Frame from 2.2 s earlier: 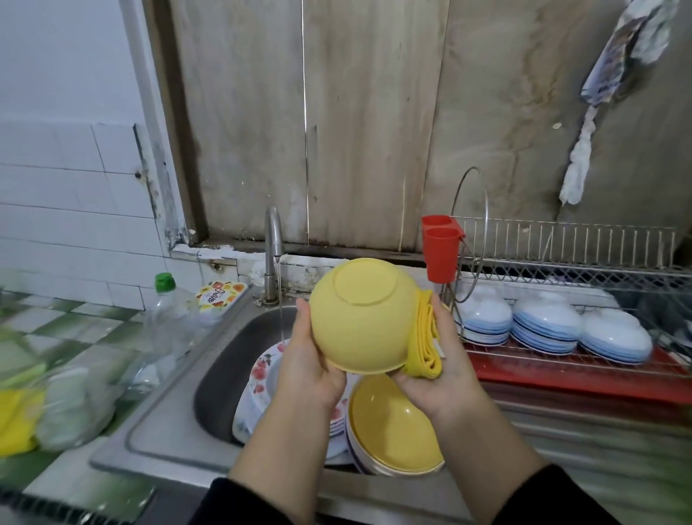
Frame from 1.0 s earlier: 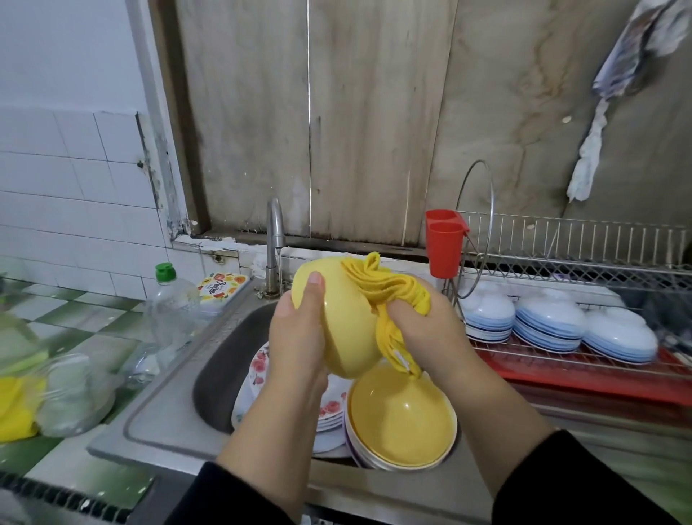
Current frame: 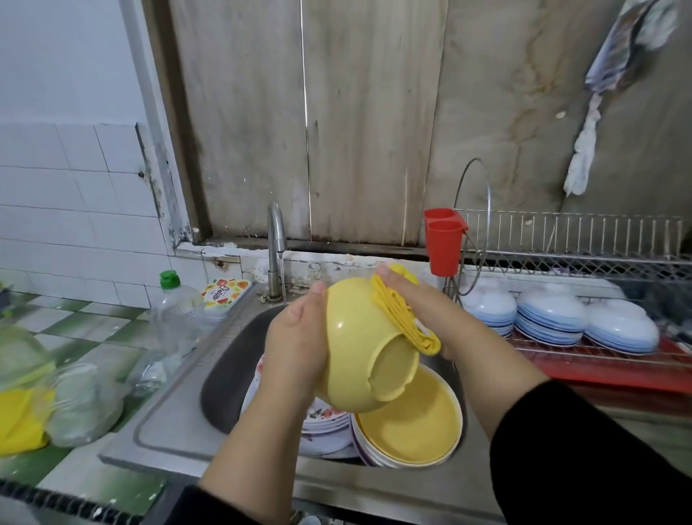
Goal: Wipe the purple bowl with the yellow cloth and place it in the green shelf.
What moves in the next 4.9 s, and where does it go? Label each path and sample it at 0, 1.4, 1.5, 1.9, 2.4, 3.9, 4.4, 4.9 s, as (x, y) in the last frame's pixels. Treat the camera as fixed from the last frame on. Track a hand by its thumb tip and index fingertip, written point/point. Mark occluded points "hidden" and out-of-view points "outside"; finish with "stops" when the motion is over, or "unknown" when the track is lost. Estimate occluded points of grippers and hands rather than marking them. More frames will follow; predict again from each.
yellow bowl: (362, 344) (384, 291) (386, 293) (384, 281) (382, 268) (658, 264) outside outside
yellow cloth: (403, 310) (445, 319) (452, 315) (448, 305) (423, 306) (579, 293) outside outside
left hand: (317, 275)/(334, 323) (337, 253)/(359, 262) (331, 237)/(347, 251) (332, 236)/(358, 234) (364, 295)/(404, 305) (549, 263)/(570, 269) outside outside
right hand: (369, 265)/(365, 278) (453, 266)/(412, 276) (453, 260)/(413, 276) (444, 253)/(403, 274) (434, 265)/(398, 271) (638, 354)/(650, 241) outside outside

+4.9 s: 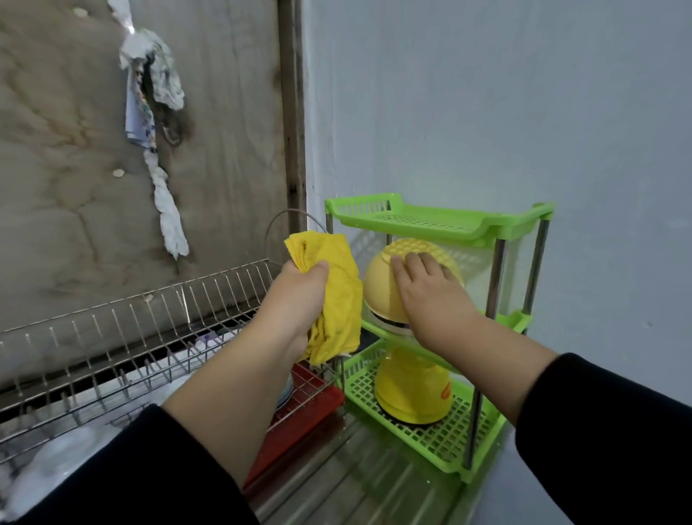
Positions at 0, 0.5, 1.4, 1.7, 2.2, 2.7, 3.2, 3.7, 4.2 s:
yellow bowl: (398, 280) (398, 286) (408, 303) stops
yellow cloth: (330, 294) (332, 299) (236, 429) outside outside outside outside outside outside
left hand: (324, 253)/(328, 257) (326, 262)/(326, 261) (192, 349)/(202, 351) outside outside outside outside outside unknown
right hand: (411, 312)/(398, 246) (407, 311)/(404, 248) (234, 401)/(228, 374) outside outside outside outside outside outside

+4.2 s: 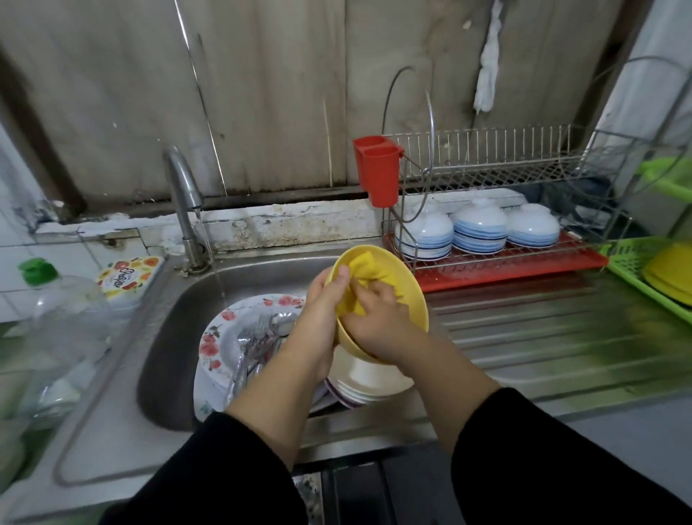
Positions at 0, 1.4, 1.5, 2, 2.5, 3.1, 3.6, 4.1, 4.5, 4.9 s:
yellow bowl: (381, 301) (347, 187) (355, 187) (339, 156) (336, 172) (339, 155) (326, 156) (326, 144) (336, 141) (334, 159)
yellow cloth: (364, 279) (336, 238) (356, 240) (349, 214) (358, 224) (348, 222) (337, 215) (339, 209) (351, 210) (347, 235)
left hand: (351, 263)/(351, 266) (303, 145)/(322, 162) (333, 148)/(325, 158) (302, 143)/(322, 147) (305, 135)/(320, 143) (315, 123)/(304, 142) (301, 122)/(309, 140) (307, 120)/(311, 145) (317, 120)/(325, 157) (329, 136)/(323, 180)
right hand: (339, 306)/(350, 270) (338, 270)/(321, 249) (351, 268)/(340, 258) (378, 231)/(347, 223) (408, 229)/(342, 217) (348, 247)/(336, 239) (374, 239)/(334, 221) (357, 231)/(317, 208) (350, 232)/(317, 213) (330, 248)/(316, 250)

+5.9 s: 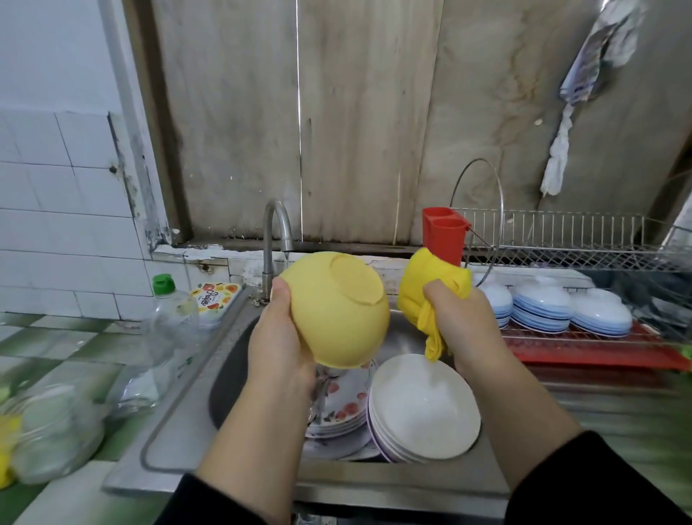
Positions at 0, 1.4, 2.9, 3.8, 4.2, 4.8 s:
yellow bowl: (335, 308) (337, 340) (363, 249) (405, 247) (400, 264) hidden
yellow cloth: (430, 292) (352, 291) (404, 292) (429, 299) (436, 297) (455, 299)
left hand: (279, 275)/(299, 276) (299, 260)/(326, 280) (334, 236)/(338, 231) (421, 266)/(435, 279) (384, 256)/(462, 281) (440, 267)/(466, 275)
right hand: (426, 284)/(420, 294) (324, 270)/(320, 240) (412, 240)/(371, 257) (423, 262)/(391, 268) (419, 253)/(431, 247) (441, 359)/(453, 250)

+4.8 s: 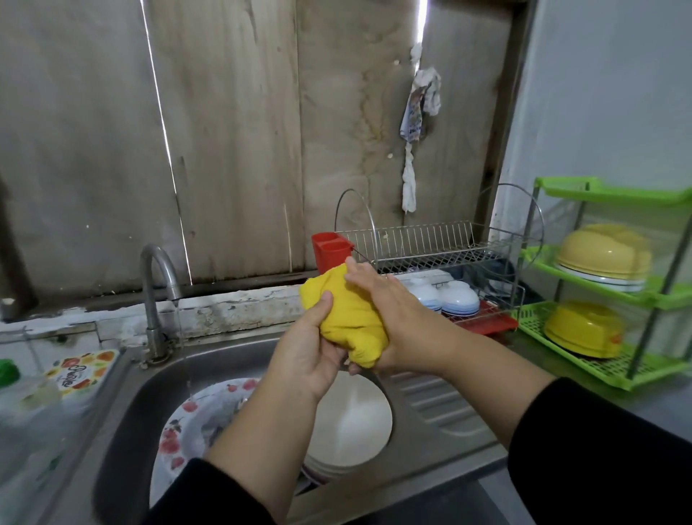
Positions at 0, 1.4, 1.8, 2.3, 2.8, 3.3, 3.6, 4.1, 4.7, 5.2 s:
yellow bowl: hidden (595, 223) (598, 225) (601, 233) (620, 230) (593, 234) (593, 234) (593, 234) hidden hidden
yellow cloth: (348, 313) (530, 239) (538, 224) (540, 227) (548, 228) (490, 259) (431, 309) (358, 351) (372, 337) (390, 338)
left hand: (331, 288)/(354, 291) (511, 207)/(510, 210) (522, 197)/(518, 200) (523, 202)/(520, 205) (531, 201)/(528, 202) (478, 227)/(474, 236) (418, 283)/(414, 281) (328, 322)/(334, 319) (331, 310)/(335, 310) (361, 324)/(378, 320)
right hand: (346, 369)/(339, 271) (615, 259)/(583, 210) (610, 256)/(596, 207) (608, 253)/(597, 211) (590, 251)/(585, 225) (534, 242)/(500, 252) (452, 306)/(443, 302) (375, 339)/(387, 326) (391, 350)/(404, 331) (370, 321)/(372, 316)

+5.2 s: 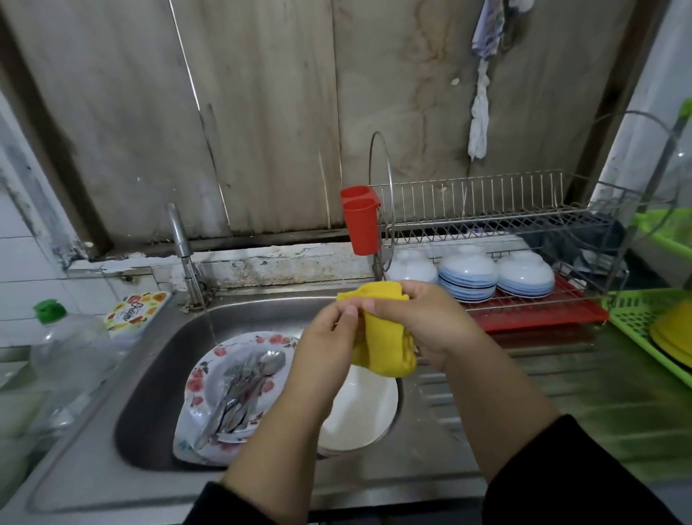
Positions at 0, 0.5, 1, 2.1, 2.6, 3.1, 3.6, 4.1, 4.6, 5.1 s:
yellow cloth: (383, 328) (344, 327) (340, 334) (331, 314) (319, 318) (324, 317) (325, 311) (318, 308) (343, 328) (322, 347)
left hand: (351, 306)/(371, 304) (339, 300)/(353, 301) (330, 305)/(347, 311) (264, 292)/(271, 296) (240, 274)/(251, 276) (255, 297)/(256, 288) (258, 301)/(262, 288) (243, 276)/(247, 278) (287, 320)/(313, 319) (255, 312)/(303, 317)
right hand: (360, 305)/(363, 299) (359, 319)/(339, 301) (344, 323)/(336, 319) (379, 263)/(377, 271) (374, 260)/(361, 269) (374, 256)/(366, 268) (376, 254)/(368, 264) (366, 252)/(366, 263) (349, 259)/(341, 276) (350, 300)/(341, 296)

